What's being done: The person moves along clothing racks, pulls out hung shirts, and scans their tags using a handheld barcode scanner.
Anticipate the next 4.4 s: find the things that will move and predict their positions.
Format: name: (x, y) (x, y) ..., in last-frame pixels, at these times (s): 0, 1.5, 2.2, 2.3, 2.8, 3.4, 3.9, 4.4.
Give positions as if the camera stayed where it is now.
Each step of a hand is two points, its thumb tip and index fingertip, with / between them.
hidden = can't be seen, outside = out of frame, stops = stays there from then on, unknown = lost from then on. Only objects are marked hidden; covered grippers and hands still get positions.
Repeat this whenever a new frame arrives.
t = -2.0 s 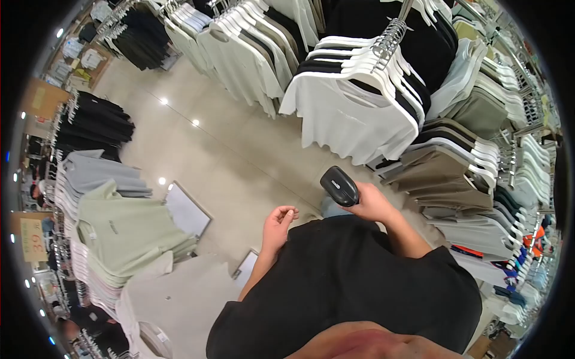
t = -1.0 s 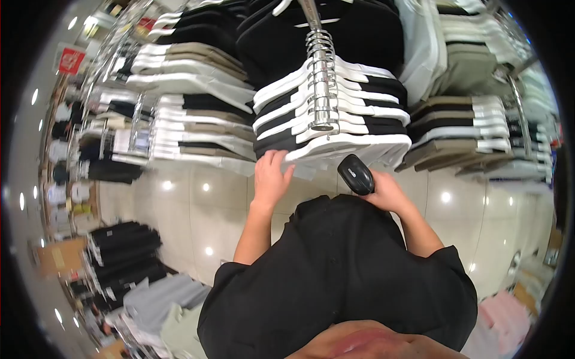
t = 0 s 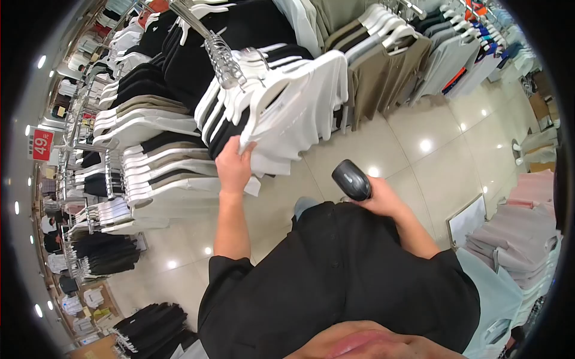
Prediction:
black and orange barcode scanner: (352, 180) (418, 114) (440, 153) (446, 159) (427, 147) (430, 156) (439, 152) (437, 153)
white T-shirt on hanger: (295, 117) (266, 163) (356, 167) (364, 176) (365, 201) (362, 192) (362, 186) (362, 186)
left hand: (254, 142)/(243, 142) (187, 253)/(179, 235) (278, 199)/(275, 190) (287, 206)/(281, 198) (299, 214)/(290, 210) (329, 194)/(334, 180) (331, 179)/(310, 149) (336, 161)/(335, 157)
right hand: (352, 201)/(353, 183) (399, 117)/(399, 113) (430, 174)/(417, 135) (430, 185)/(418, 144) (424, 159)/(414, 126) (431, 165)/(411, 131) (444, 161)/(421, 125) (440, 162)/(422, 126)

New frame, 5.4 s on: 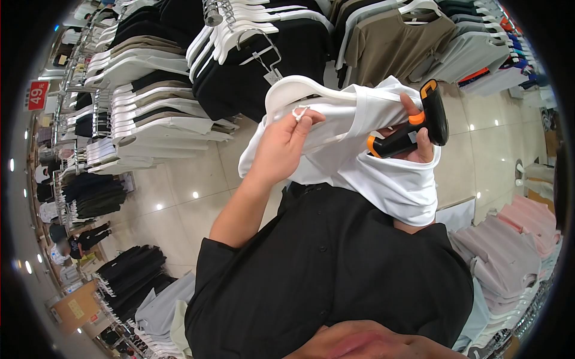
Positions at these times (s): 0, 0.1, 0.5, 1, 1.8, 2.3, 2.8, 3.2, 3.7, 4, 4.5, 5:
black and orange barcode scanner: (423, 123) (424, 124) (427, 122) (432, 126) (440, 129) (441, 129) (440, 129) (440, 130) (440, 128) stops
white T-shirt on hanger: (340, 151) (341, 152) (339, 155) (344, 157) (346, 161) (345, 160) (346, 165) (352, 166) stops
left hand: (307, 115)/(320, 119) (300, 111)/(317, 111) (302, 111)/(311, 89) (299, 122)/(295, 71) (299, 126)/(282, 70) (303, 130)/(293, 75) (310, 153)/(329, 142) (335, 153)/(342, 142) (325, 138)/(333, 136) (321, 128)/(326, 131) (322, 122)/(326, 121) (327, 147)/(328, 134)
right hand: (425, 128)/(416, 93) (425, 128)/(418, 94) (429, 124)/(414, 95) (434, 127)/(418, 96) (444, 130)/(427, 95) (445, 131)/(422, 95) (444, 131)/(431, 97) (440, 132)/(427, 100) unknown

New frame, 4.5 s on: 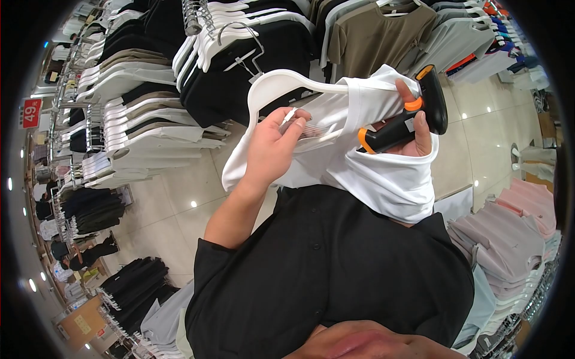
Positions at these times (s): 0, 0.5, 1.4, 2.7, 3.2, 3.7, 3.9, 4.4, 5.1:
black and orange barcode scanner: (421, 110) (425, 113) (426, 123) (419, 84) (428, 104) (421, 104) (424, 102) (383, 97) (415, 93)
white T-shirt on hanger: (332, 156) (332, 159) (317, 174) (308, 137) (329, 147) (321, 158) (319, 162) (272, 94) (240, 88)
left hand: (301, 119)/(307, 118) (308, 144)/(308, 130) (278, 104)/(271, 94) (267, 116)/(266, 100) (309, 124)/(287, 85) (241, 149)/(231, 138) (242, 153)/(235, 146) (169, 140)/(165, 139) (200, 123)/(192, 121)
right hand: (420, 111)/(409, 82) (428, 111)/(404, 82) (432, 117)/(404, 84) (422, 76)/(395, 52) (432, 100)/(407, 70) (426, 101)/(402, 72) (428, 103)/(405, 74) (381, 106)/(379, 96) (403, 114)/(404, 98)

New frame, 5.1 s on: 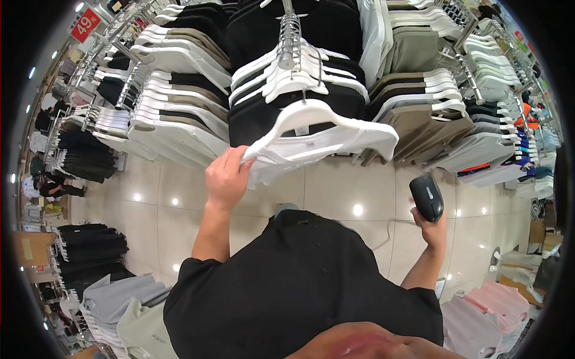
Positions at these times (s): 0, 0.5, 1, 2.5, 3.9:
black and orange barcode scanner: (427, 198) (372, 141) (356, 133) (176, 198) (97, 241)
white T-shirt on hanger: (310, 151) (305, 154) (304, 152) (296, 143) (296, 143)
left hand: (253, 156)/(247, 150) (248, 144)/(243, 137) (255, 129)/(253, 120) (162, 237)/(163, 234) (110, 259)/(112, 260)
right hand: (411, 213)/(417, 199) (374, 158)/(367, 135) (352, 149)/(356, 126) (183, 214)/(186, 207) (99, 243)/(100, 239)

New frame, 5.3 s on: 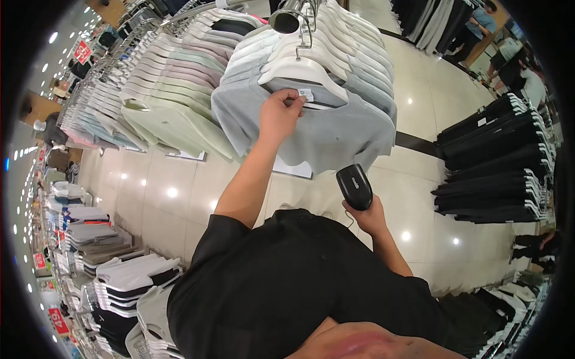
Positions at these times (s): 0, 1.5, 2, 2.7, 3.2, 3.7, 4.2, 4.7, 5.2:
black and orange barcode scanner: (355, 187) (325, 149) (324, 146) (326, 151) (324, 152) (324, 153) (323, 155) (321, 155) (334, 162)
right hand: (343, 204)/(348, 194) (307, 169)/(315, 158) (306, 166)/(313, 159) (308, 170)/(316, 161) (306, 171)/(315, 162) unknown

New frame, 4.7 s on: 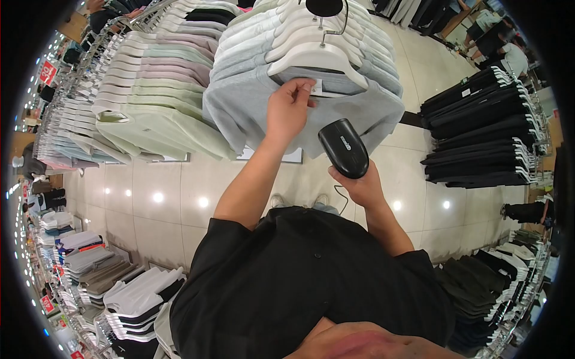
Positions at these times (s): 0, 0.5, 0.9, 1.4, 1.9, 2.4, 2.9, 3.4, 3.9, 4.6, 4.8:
black and orange barcode scanner: (344, 149) (359, 156) (381, 162) (391, 162) (349, 203) (347, 208) (344, 214) (340, 221) (290, 285) (301, 295) (295, 294)
grey T-shirt on hanger: (310, 118) (310, 118) (310, 118) (311, 117) (344, 126) (289, 167) (256, 238) (271, 237) (295, 248) (302, 257) (300, 258)
left hand: (311, 88)/(313, 85) (315, 97)/(315, 87) (320, 107)/(312, 89) (270, 95)/(256, 87) (285, 157)/(272, 153) (170, 315)/(159, 299) (194, 314)/(194, 309) (206, 312)/(201, 308) (225, 312)/(215, 308) (230, 316)/(220, 310) (228, 321)/(218, 315)
right hand: (328, 172)/(333, 161) (344, 178)/(349, 164) (365, 182)/(371, 171) (379, 181)/(380, 175) (351, 223)/(347, 207) (292, 237)/(289, 216) (327, 284)/(324, 259) (310, 224)/(300, 199) (283, 297)/(264, 270) (285, 303)/(272, 272) (279, 300)/(266, 270)

